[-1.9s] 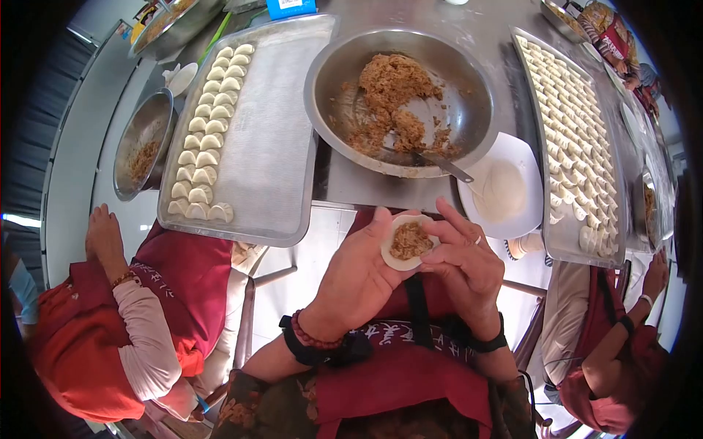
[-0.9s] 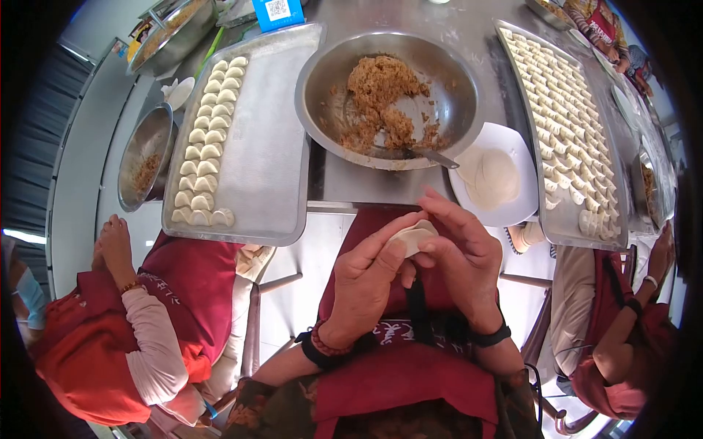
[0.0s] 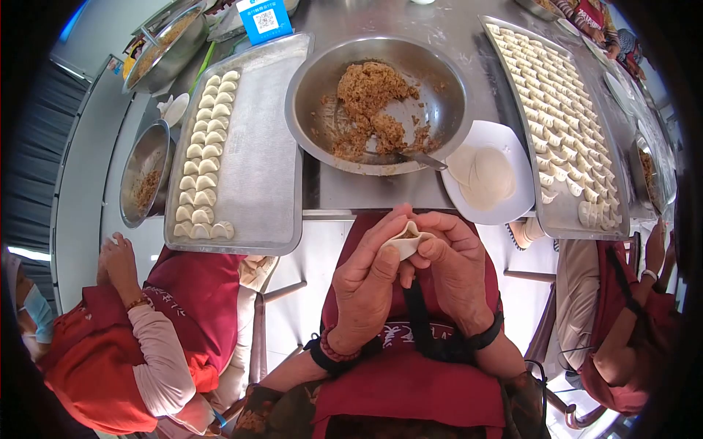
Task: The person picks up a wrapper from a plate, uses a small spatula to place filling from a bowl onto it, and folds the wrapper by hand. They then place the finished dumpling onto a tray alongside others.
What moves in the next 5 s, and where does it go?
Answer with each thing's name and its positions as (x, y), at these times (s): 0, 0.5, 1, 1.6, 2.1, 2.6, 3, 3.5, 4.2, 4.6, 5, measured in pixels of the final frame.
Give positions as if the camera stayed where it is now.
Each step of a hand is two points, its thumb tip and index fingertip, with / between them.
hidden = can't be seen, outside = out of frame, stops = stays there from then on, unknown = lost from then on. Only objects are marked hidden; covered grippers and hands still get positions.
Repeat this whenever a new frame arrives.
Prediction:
filled dumpling wrapper: (406, 240) (404, 249) (402, 256) (409, 262) (397, 260) (392, 270) (399, 255) (404, 254) (389, 258) (387, 267) (396, 272)
left hand: (389, 250)/(399, 214) (403, 259)/(404, 221) (407, 260)/(407, 218) (398, 257)/(411, 226) (353, 229)/(412, 235) (361, 236)/(413, 251) (375, 250)/(397, 239) (394, 268)/(393, 250) (366, 232)/(404, 235) (377, 241)/(405, 244) (385, 252)/(411, 256)
right hand: (426, 234)/(418, 225) (420, 244)/(415, 223) (421, 251)/(415, 235) (414, 262)/(410, 246) (412, 261)/(411, 253) (403, 272)/(399, 259) (413, 255)/(411, 250) (416, 249)/(412, 244) (399, 265)/(396, 253) (395, 271)/(397, 260) (391, 276)/(396, 244)

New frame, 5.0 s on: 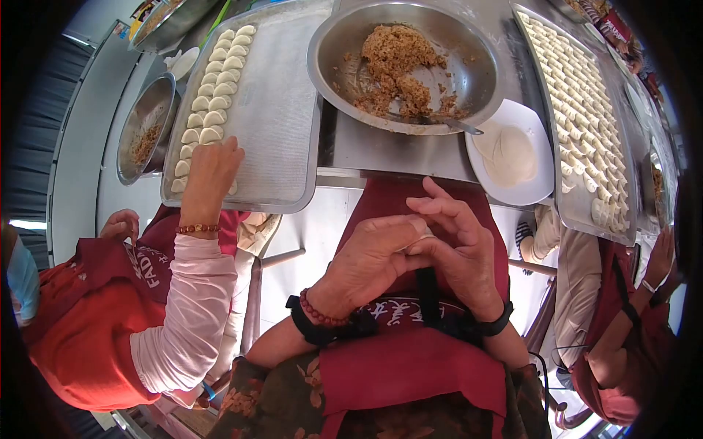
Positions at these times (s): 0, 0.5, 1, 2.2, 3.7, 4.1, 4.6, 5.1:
filled dumpling wrapper: (418, 240) (417, 230) (422, 234) (432, 229) (416, 229) stops
left hand: (410, 217)/(435, 224) (386, 195)/(428, 208) (406, 207)/(436, 214) (412, 215)/(435, 225) (382, 191)/(436, 206) (376, 193)/(437, 207) (378, 194)/(432, 208) (372, 193)/(435, 204)
right hand: (412, 244)/(420, 210) (420, 233)/(422, 217) (416, 239)/(422, 221) (423, 234)/(424, 210) (419, 234)/(413, 227) (417, 237)/(413, 217) (420, 236)/(416, 222) (421, 238)/(417, 226)

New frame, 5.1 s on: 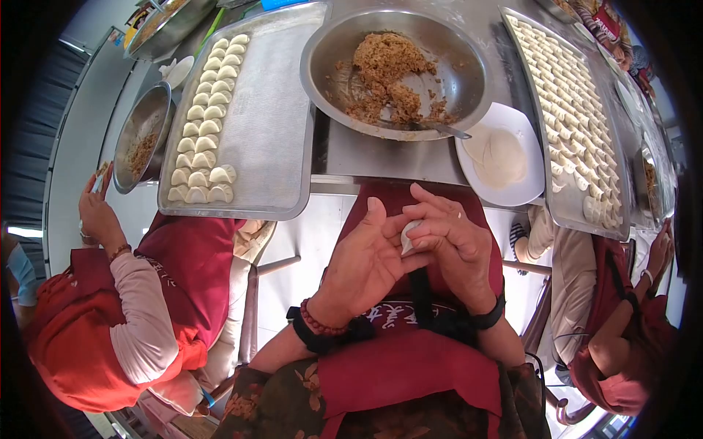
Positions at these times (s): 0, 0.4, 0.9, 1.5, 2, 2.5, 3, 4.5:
filled dumpling wrapper: (409, 236) (410, 234) (413, 235) (417, 228) (417, 227) (410, 239) (411, 238) (533, 232)
left hand: (365, 198)/(427, 207) (364, 197)/(423, 203) (371, 198)/(425, 202) (373, 197)/(425, 198) (372, 194)/(425, 200) (379, 203)/(426, 217) (379, 197)/(428, 212) (432, 150)/(438, 155)
right hand: (414, 241)/(409, 229) (411, 246)/(410, 217) (413, 250)/(415, 210) (421, 236)/(424, 214) (416, 238)/(418, 214) (409, 261)/(411, 254) (422, 248)/(411, 231) (538, 228)/(533, 216)

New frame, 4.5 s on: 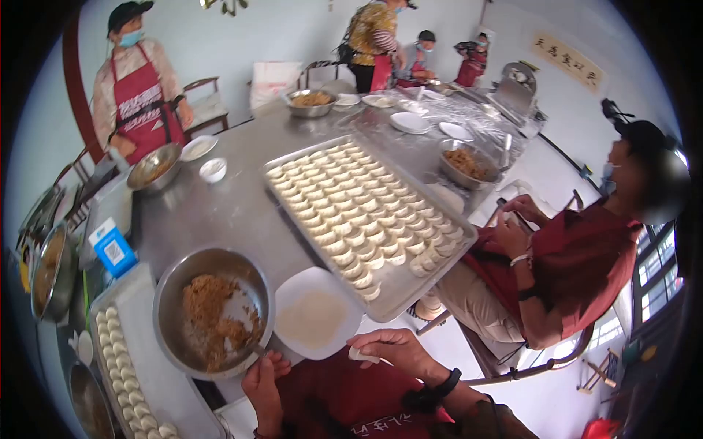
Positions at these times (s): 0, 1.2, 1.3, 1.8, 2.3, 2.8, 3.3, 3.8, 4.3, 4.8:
filled dumpling wrapper: (362, 354) (380, 342) (379, 341) (374, 341) stops
right hand: (365, 348)/(354, 345) (381, 333)/(370, 330) (380, 333)/(369, 330) (377, 329)/(365, 329) (376, 331)/(366, 331) (375, 333)/(364, 332) (379, 331)/(367, 330) (378, 336)/(366, 333) stops

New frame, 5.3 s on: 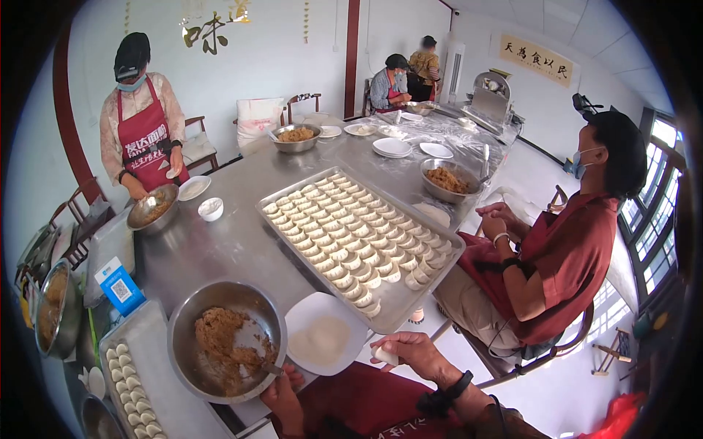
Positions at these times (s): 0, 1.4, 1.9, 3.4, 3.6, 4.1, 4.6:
filled dumpling wrapper: (386, 354) hidden hidden (339, 407) (343, 410) stops
left hand: (278, 370)/(286, 367) (300, 396)/(326, 390) (300, 396)/(330, 391) (301, 395)/(340, 391) (309, 394)/(348, 394) stops
right hand: (386, 344)/(376, 346) (336, 402)/(334, 396) (339, 399)/(335, 390) (358, 415)/(353, 407) (360, 418)/(358, 410) (365, 411)/(361, 410) (363, 413)/(357, 411)

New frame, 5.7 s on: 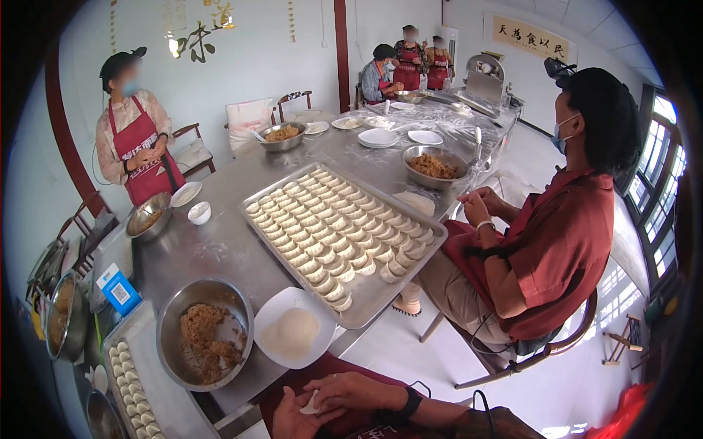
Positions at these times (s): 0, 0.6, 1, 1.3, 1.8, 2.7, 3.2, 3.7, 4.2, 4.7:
filled dumpling wrapper: (311, 404) (309, 402) (309, 401) (307, 402) (308, 402) (364, 317) (356, 285) stops
left hand: (282, 391)/(319, 390) (279, 389)/(317, 386) (277, 388)/(314, 387) (277, 388)/(313, 387) (278, 387)/(314, 385) (271, 387)/(298, 385) stops
right hand: (325, 405)/(316, 405) (326, 404)/(317, 403) (323, 407)/(313, 405) (322, 409)/(313, 409) (322, 408)/(316, 406) (370, 328)/(366, 321) (361, 288)/(356, 283) (354, 289)/(348, 281) (366, 290)/(367, 274) (358, 293)/(360, 272)

